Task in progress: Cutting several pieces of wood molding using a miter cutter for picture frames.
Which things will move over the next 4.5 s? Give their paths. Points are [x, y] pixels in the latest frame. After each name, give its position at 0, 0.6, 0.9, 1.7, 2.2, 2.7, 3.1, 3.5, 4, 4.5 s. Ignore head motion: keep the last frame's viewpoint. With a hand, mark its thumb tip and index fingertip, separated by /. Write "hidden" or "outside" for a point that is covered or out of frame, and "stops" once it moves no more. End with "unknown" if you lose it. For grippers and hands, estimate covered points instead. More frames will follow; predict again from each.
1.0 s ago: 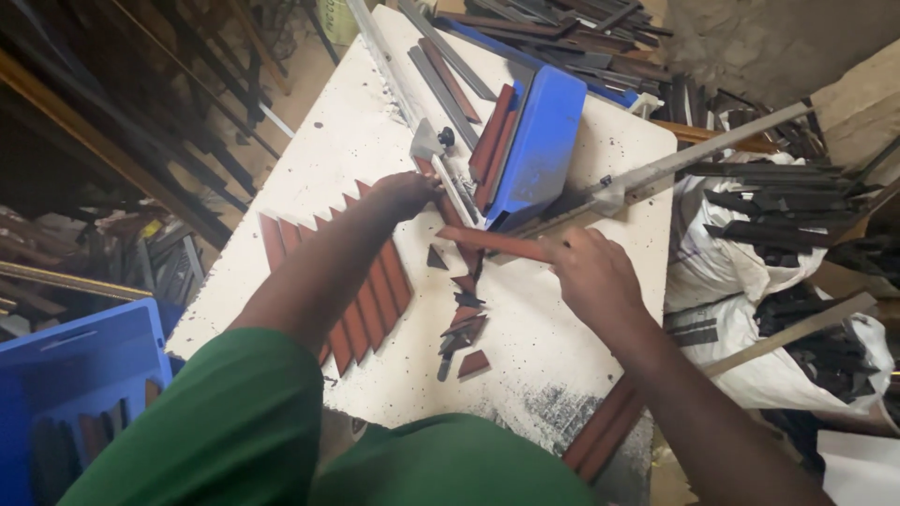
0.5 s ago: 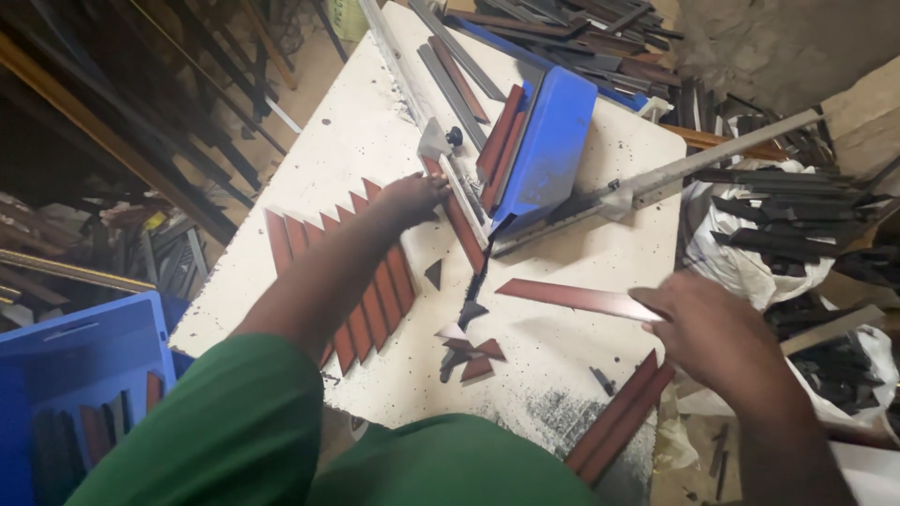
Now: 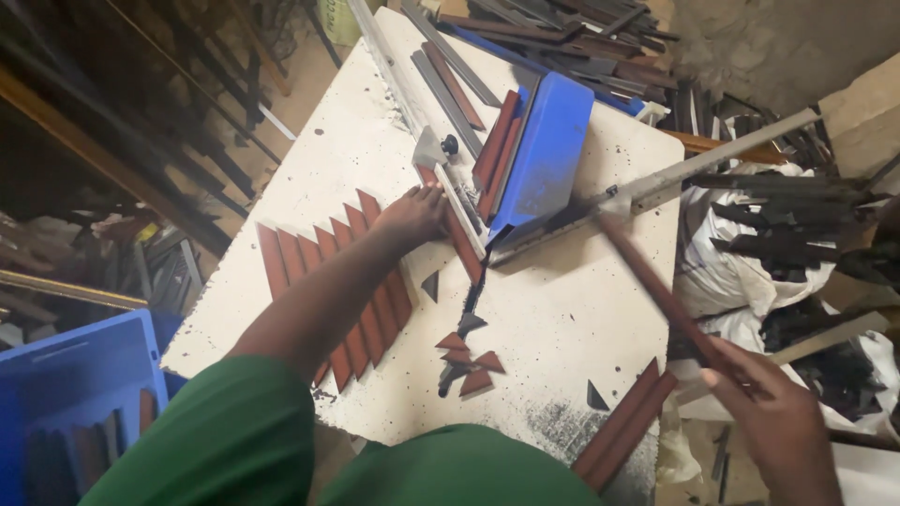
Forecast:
red-brown molding strip: [453, 225] [449, 230] [448, 228] [393, 319] [355, 289] stops
red-brown molding strip: [667, 302] [800, 308] [673, 357] [563, 358] [441, 275] [447, 238] [459, 225] [453, 221] [388, 289] [363, 281]
red-brown molding strip: [616, 419] [616, 419] [616, 419] [616, 419] [616, 419] [616, 419] [616, 419] [616, 419] [555, 333] [456, 274]
left hand: [448, 241]/[443, 193] [449, 232]/[443, 186] [449, 236]/[440, 188] [407, 307]/[418, 262] [452, 272]/[445, 238] [450, 254]/[443, 199] [456, 222]/[447, 176] [456, 235]/[446, 183] [411, 299]/[415, 271] [450, 267]/[441, 236]
right hand: [702, 378]/[712, 346] [817, 413]/[830, 406] [721, 419]/[735, 389] [613, 375]/[613, 336] [527, 337]/[536, 310] [625, 380]/[634, 356] [657, 404]/[659, 385] [659, 385]/[635, 363] [610, 358]/[610, 331] [520, 339]/[528, 313]

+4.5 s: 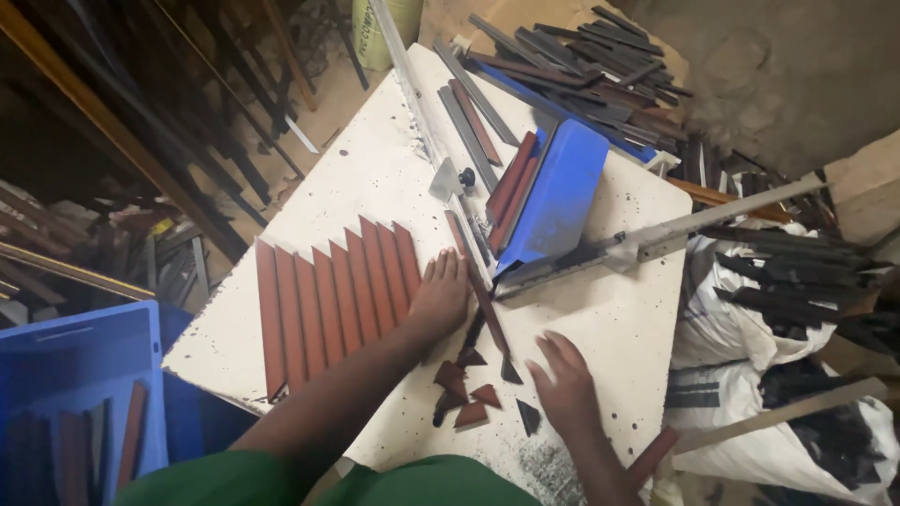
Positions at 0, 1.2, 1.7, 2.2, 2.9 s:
red-brown molding strip: [480, 291] [480, 252] [480, 244] [416, 280] [410, 281]
red-brown molding strip: [647, 462] [647, 462] [647, 462] [594, 364] [456, 269]
left hand: [465, 287]/[458, 256] [474, 265]/[467, 210] [472, 261]/[467, 208] [428, 301]/[430, 271] [455, 274]/[461, 245]
right hand: [530, 365]/[540, 340] [682, 448]/[693, 430] [679, 447]/[658, 414] [631, 418]/[635, 395] [594, 416]/[608, 395]

